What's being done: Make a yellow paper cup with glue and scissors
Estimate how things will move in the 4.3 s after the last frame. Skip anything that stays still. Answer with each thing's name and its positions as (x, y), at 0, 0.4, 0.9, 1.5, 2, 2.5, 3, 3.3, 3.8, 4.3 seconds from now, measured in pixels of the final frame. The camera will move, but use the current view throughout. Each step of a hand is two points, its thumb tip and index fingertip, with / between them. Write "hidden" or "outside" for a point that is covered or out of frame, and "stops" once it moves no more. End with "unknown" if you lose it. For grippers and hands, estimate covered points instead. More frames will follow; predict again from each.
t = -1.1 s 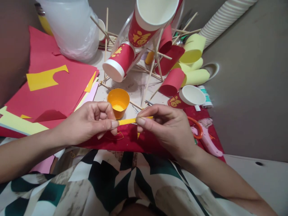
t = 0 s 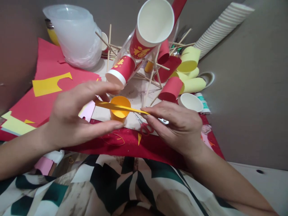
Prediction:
yellow paper strip: (122, 108) (129, 104) (132, 97) (113, 107) (123, 106) (123, 109) (125, 110) (125, 112) (120, 116) (119, 112)
yellow paper cup: (120, 109) (120, 109) (120, 109) (120, 109) (120, 109) (120, 109) (125, 101) (125, 101) (123, 102) (125, 104)
left hand: (117, 117)/(121, 93) (122, 110)/(124, 113) (126, 102)/(123, 110) (104, 111)/(115, 95) (110, 115)/(116, 109) (115, 117)/(118, 116) (120, 112)/(121, 113) (116, 113)/(121, 112) (117, 114)/(127, 113) (121, 115)/(128, 94)
right hand: (147, 115)/(139, 115) (142, 112)/(135, 115) (140, 108)/(135, 115) (143, 107)/(135, 110) (127, 119)/(121, 104) (131, 114)/(130, 109) (132, 112)/(130, 114) (131, 113)/(128, 114) (129, 115)/(126, 110) (130, 113)/(127, 105)

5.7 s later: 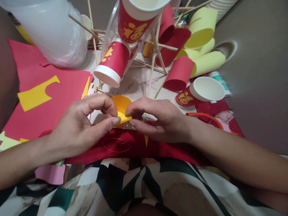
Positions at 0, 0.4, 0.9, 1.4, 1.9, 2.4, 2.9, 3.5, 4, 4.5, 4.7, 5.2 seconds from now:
yellow paper strip: (121, 121) (102, 126) (106, 127) (120, 122) (121, 123) (119, 123) (120, 119) (141, 157) (136, 164) (119, 146) (123, 138) (129, 142)
yellow paper cup: (121, 109) (120, 110) (119, 110) (120, 110) (120, 110) (121, 113) (132, 130) (163, 180) (166, 188) (158, 173) (158, 166) (156, 162)
left hand: (119, 118)/(113, 119) (119, 121)/(117, 124) (120, 127)/(117, 121) (116, 125)/(120, 122) (116, 125)/(118, 123) (112, 123)/(115, 127) (126, 127)/(124, 119) (150, 170)/(150, 140) (143, 175)/(148, 161) (134, 160)/(138, 162) (134, 153)/(146, 157) (132, 151)/(141, 154)
right hand: (132, 120)/(127, 121) (130, 124)/(126, 123) (128, 123)/(126, 124) (127, 125)/(123, 127) (127, 121)/(127, 124) (129, 122)/(128, 125) (138, 121)/(138, 121) (184, 172)/(170, 151) (181, 169)/(175, 163) (170, 161)/(166, 158) (170, 157)/(166, 156) (168, 151)/(164, 149)

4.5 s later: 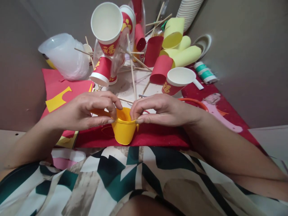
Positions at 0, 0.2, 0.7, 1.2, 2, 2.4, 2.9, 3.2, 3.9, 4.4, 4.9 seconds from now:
yellow paper strip: (102, 113) (104, 109) (110, 114) (111, 119) (113, 124) (113, 125) (122, 124) (123, 126) (124, 115) (95, 106) (109, 102)
yellow paper cup: (124, 127) (124, 123) (126, 124) (122, 131) (123, 130) (124, 127) (124, 126) (125, 126) (126, 120) (126, 113) (128, 114)
left hand: (112, 122)/(113, 122) (112, 119)/(117, 118) (113, 121)/(116, 119) (113, 124)/(117, 123) (114, 127)/(117, 127) (118, 129)/(122, 124) (120, 126)/(123, 128) (118, 128)/(119, 131) (121, 118)/(124, 117) (124, 121)/(129, 117) (125, 117)/(126, 117)
right hand: (135, 122)/(136, 124) (136, 120)/(137, 122) (137, 118)/(137, 120) (134, 123)/(136, 125) (134, 123)/(135, 126) (133, 122)/(135, 126) (133, 122)/(135, 126) (133, 122)/(135, 125) (132, 115)/(134, 116) (134, 117)/(133, 117) (143, 103)/(139, 101)

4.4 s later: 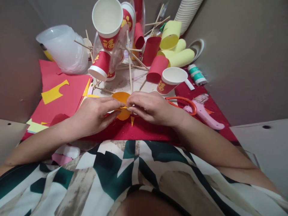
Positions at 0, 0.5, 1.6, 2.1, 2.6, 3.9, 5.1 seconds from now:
yellow paper strip: (92, 97) (105, 94) (102, 98) (103, 102) (123, 113) (117, 112) (123, 113)
left hand: (120, 112)/(124, 109) (120, 109)/(121, 110) (118, 114)/(120, 112) (120, 114)/(120, 116) unknown
right hand: (129, 109)/(128, 109) (138, 95)/(134, 93) (135, 111)/(132, 114) (136, 108)/(129, 106) (134, 113)/(129, 117) (135, 117)/(131, 121) (135, 112)/(132, 117)

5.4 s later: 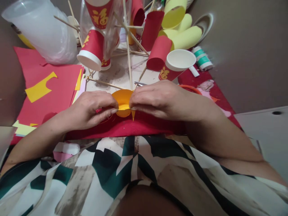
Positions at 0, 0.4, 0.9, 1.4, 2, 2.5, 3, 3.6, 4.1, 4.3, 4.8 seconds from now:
yellow paper strip: (122, 109) (126, 110) (125, 111) (129, 113) (134, 116) (134, 111) (119, 111) (129, 110) (132, 110) (131, 110) (133, 109)
yellow paper cup: (123, 103) (125, 102) (126, 104) (129, 104) (132, 103) (132, 101) (132, 105) (131, 104) (132, 103) stops
left hand: (116, 113)/(118, 112) (121, 115)/(123, 114) (121, 115)/(123, 114) (123, 116)/(125, 115) (131, 118)/(131, 117) (130, 115)/(132, 114) (123, 120)/(125, 106) (121, 113)/(124, 111) (123, 113)/(128, 112) (123, 114)/(129, 114) (126, 112)/(128, 114)
right hand: (135, 106)/(132, 112) (131, 113)/(127, 113) (139, 105)/(130, 97) (149, 92)/(146, 95) (141, 101)/(144, 105) (143, 108)/(137, 105) (142, 111)/(139, 116) (142, 111)/(140, 115) (143, 111)/(140, 115) (144, 111)/(139, 116) (137, 113)/(134, 112)

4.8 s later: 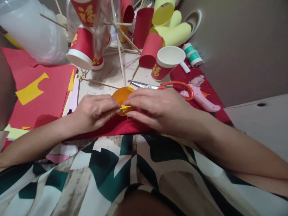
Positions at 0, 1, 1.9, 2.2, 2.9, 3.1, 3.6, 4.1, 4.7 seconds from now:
yellow paper strip: (124, 107) (116, 112) (124, 108) (123, 110) (124, 112) (123, 110) (120, 108) (121, 108) (123, 108)
left hand: (118, 112)/(120, 113) (113, 118)/(115, 113) (111, 109)/(114, 110) (114, 111)/(116, 111) (118, 115)/(120, 113) (118, 113)/(119, 113) (117, 113)/(128, 104) (119, 110)/(131, 99) (118, 109)/(119, 112)
right hand: (128, 112)/(126, 111) (131, 111)/(131, 116) (132, 109)/(132, 113) (131, 111)/(131, 114) (127, 114)/(131, 118) (129, 111)/(129, 115) (128, 110)/(127, 115) (127, 109)/(132, 115) (128, 109)/(132, 112)

